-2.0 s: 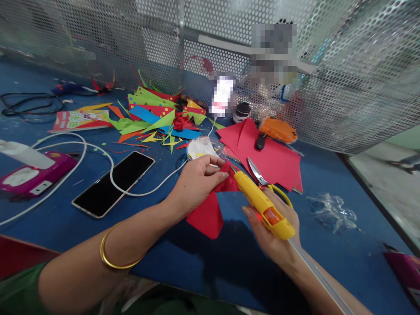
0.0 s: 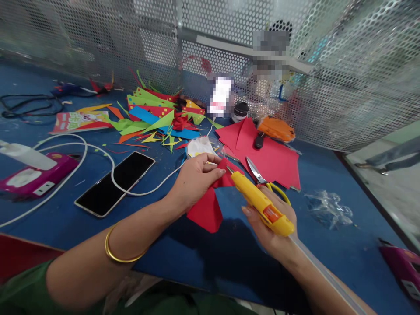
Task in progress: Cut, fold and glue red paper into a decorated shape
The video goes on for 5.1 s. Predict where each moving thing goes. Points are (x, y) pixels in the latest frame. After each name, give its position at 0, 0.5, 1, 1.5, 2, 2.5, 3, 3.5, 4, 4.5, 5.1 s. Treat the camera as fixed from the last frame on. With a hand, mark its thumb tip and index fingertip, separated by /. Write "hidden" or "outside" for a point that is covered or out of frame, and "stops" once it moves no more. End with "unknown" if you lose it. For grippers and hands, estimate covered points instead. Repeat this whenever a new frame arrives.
yellow hot glue gun: (261, 203) (339, 177) (339, 193) (339, 205) stops
folded red paper shape: (209, 198) (213, 200) (193, 203) (181, 208) (181, 208) (179, 210) (181, 209) (194, 202) (226, 189) (223, 198) (222, 200)
tiny yellow paper piece: hidden hidden hidden hidden hidden hidden hidden (233, 187) (257, 176) (244, 182) (241, 184)
left hand: (229, 171)/(224, 165) (233, 177)/(224, 169) (218, 185)/(210, 177) (202, 185)/(202, 183) (198, 184)/(201, 180) (198, 186)/(202, 181) (198, 184)/(201, 179) (211, 178)/(209, 169) (243, 176)/(234, 172) (243, 185)/(243, 185) (239, 184)/(239, 189)
right hand: (244, 205)/(252, 213) (310, 179)/(317, 184) unknown

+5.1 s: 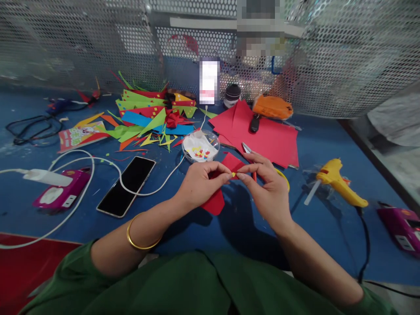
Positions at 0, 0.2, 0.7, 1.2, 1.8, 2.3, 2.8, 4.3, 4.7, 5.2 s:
tiny yellow paper piece: (234, 174) (234, 175) (249, 166) (239, 173) (241, 171) (240, 171) (239, 171) (237, 173) (236, 174) (231, 166)
left hand: (231, 175)/(232, 179) (232, 176)/(232, 179) (230, 170)/(229, 173) (232, 172)/(224, 170) (238, 174)/(239, 176) (240, 176)/(242, 178) (240, 175)/(241, 180) (239, 176)/(238, 180) (237, 177)/(239, 181) (231, 170)/(233, 173)
right hand: (239, 172)/(238, 173) (238, 173)/(238, 176) (249, 166)/(251, 171) (241, 171)/(242, 175) (246, 169)/(246, 173) (244, 170)/(245, 174) (243, 170)/(245, 176) (244, 171)/(248, 171) (239, 173)/(245, 172) (246, 182)/(254, 169)

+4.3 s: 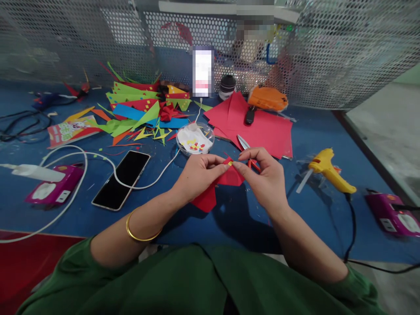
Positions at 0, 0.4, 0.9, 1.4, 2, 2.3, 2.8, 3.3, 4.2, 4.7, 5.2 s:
yellow hot glue gun: (327, 167) (327, 167) (327, 167) (327, 167) (324, 165) (363, 171) (266, 185) (258, 191) stops
folded red paper shape: (213, 186) (213, 186) (209, 182) (208, 183) (205, 183) (204, 185) (200, 178) (205, 180) stops
tiny yellow paper piece: (230, 163) (230, 164) (224, 156) (225, 156) (222, 156) (222, 155) (214, 148) (218, 151) stops
left hand: (232, 166)/(232, 170) (231, 167)/(232, 171) (225, 160)/(226, 164) (223, 166)/(222, 169) (222, 166)/(219, 170) (224, 169)/(220, 169) (217, 162)/(214, 163) (220, 164)/(219, 165) stops
right hand: (237, 161)/(242, 161) (233, 164)/(238, 162) (239, 172)/(247, 159) (283, 171)/(286, 157) (323, 176)/(336, 180) (322, 175)/(336, 178) (248, 191)/(241, 182) (244, 193)/(244, 193) (242, 191)/(245, 194) stops

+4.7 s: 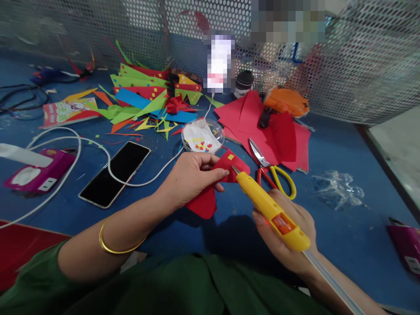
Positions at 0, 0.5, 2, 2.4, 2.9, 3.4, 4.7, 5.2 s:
yellow hot glue gun: (272, 211) (272, 210) (273, 210) (275, 212) (272, 211) (279, 215) (269, 212) (368, 183)
right hand: (255, 211)/(259, 213) (254, 211)/(260, 213) (255, 210)/(263, 214) (256, 209)/(263, 213) (255, 210)/(258, 211) (259, 213)/(260, 209) (254, 211)/(259, 209) (333, 182)/(315, 181)

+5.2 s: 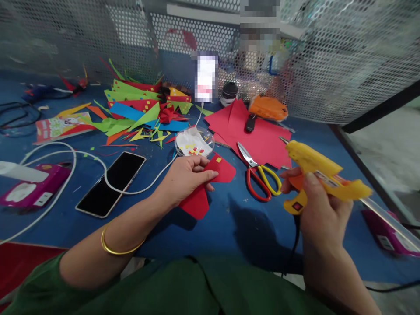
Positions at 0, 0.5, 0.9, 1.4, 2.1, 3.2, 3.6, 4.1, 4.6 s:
yellow hot glue gun: (318, 171) (331, 176) (323, 177) (313, 180) stops
folded red paper shape: (202, 190) (198, 190) (195, 195) (194, 204) (198, 206) (197, 205) (193, 198) (195, 196) (198, 194)
tiny yellow paper piece: (219, 159) (218, 161) (215, 166) (213, 174) (216, 180) (214, 177) (210, 171) (211, 168) (212, 166)
left hand: (223, 172)/(215, 173) (218, 176)/(212, 174) (214, 179)/(210, 179) (210, 188)/(208, 188) (208, 194)/(211, 192) (206, 192)/(211, 190) (206, 184)/(207, 184) (210, 182)/(211, 180) (212, 179)/(201, 166)
right hand: (303, 175)/(290, 175) (326, 180)/(331, 177) (320, 185)/(323, 181) (300, 176)/(293, 162) (197, 150)/(194, 153) (192, 146)/(195, 149) (203, 122)/(201, 125) (231, 175)/(230, 179) (228, 177)/(227, 183)

